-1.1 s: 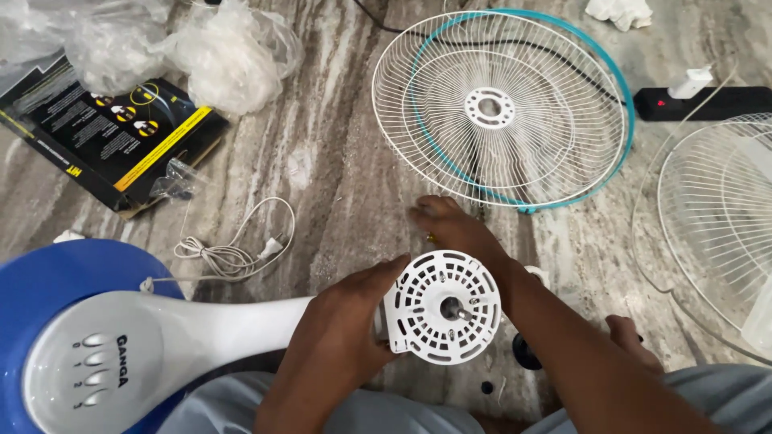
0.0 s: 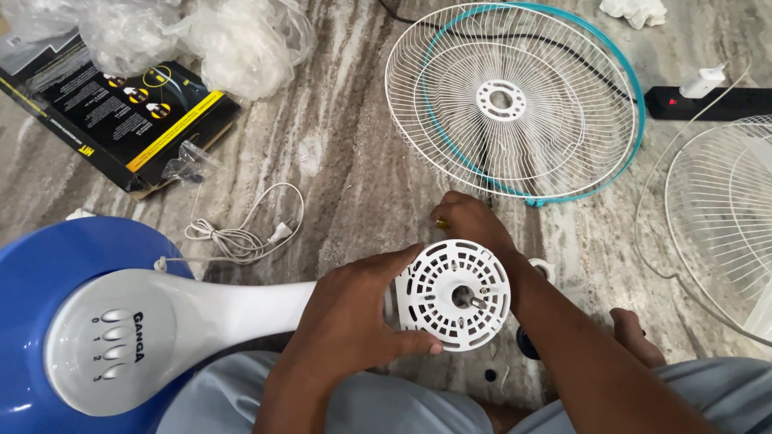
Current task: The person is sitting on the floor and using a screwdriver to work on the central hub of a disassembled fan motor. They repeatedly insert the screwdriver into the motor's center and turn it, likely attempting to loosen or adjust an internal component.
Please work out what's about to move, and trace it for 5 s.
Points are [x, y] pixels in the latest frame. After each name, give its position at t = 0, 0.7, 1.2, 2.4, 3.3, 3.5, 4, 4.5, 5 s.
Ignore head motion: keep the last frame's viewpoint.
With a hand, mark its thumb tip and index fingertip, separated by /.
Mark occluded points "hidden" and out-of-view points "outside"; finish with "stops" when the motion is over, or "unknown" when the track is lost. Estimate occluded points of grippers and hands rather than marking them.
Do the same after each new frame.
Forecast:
yellow-handled screwdriver: [442, 223] [520, 181] [519, 259] [509, 285] [509, 276] [476, 286] [494, 279] [501, 273] [506, 266]
left hand: [431, 357]/[422, 248] [437, 363]/[429, 256] [436, 358]/[435, 260] [450, 356]/[428, 243] [452, 352]/[429, 233] [451, 350]/[427, 233] [452, 349]/[433, 236] [446, 306]/[433, 284] [445, 292]/[444, 280]
right hand: [444, 232]/[432, 219] [476, 185]/[474, 174] [470, 271]/[467, 256] [460, 287]/[463, 271] [451, 280]/[448, 261] [441, 291]/[436, 273] [459, 288]/[452, 272] [459, 298]/[457, 275] [452, 295]/[456, 286]

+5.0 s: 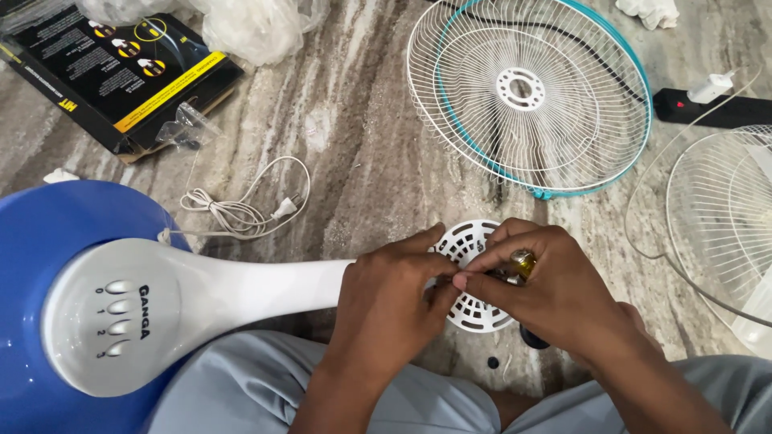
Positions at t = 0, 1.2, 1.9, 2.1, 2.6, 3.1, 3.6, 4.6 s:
yellow-handled screwdriver: [520, 263] [533, 262] [512, 259] [508, 264] [504, 265] [493, 268] [486, 265] [477, 275]
small metal screw: hidden [458, 261] [466, 274] [463, 275] [455, 276] hidden hidden hidden
left hand: [458, 286]/[457, 273] [455, 272]/[454, 261] [457, 288]/[459, 273] [454, 290]/[459, 277] [457, 290]/[456, 262] [456, 303]/[454, 262] [458, 304]/[452, 260] [447, 303]/[452, 266]
right hand: [462, 288]/[466, 280] [514, 227]/[490, 204] [472, 293]/[477, 267] [467, 289]/[477, 266] [469, 283]/[478, 264] [469, 277]/[486, 227] [467, 279]/[477, 225] [457, 283]/[471, 235]

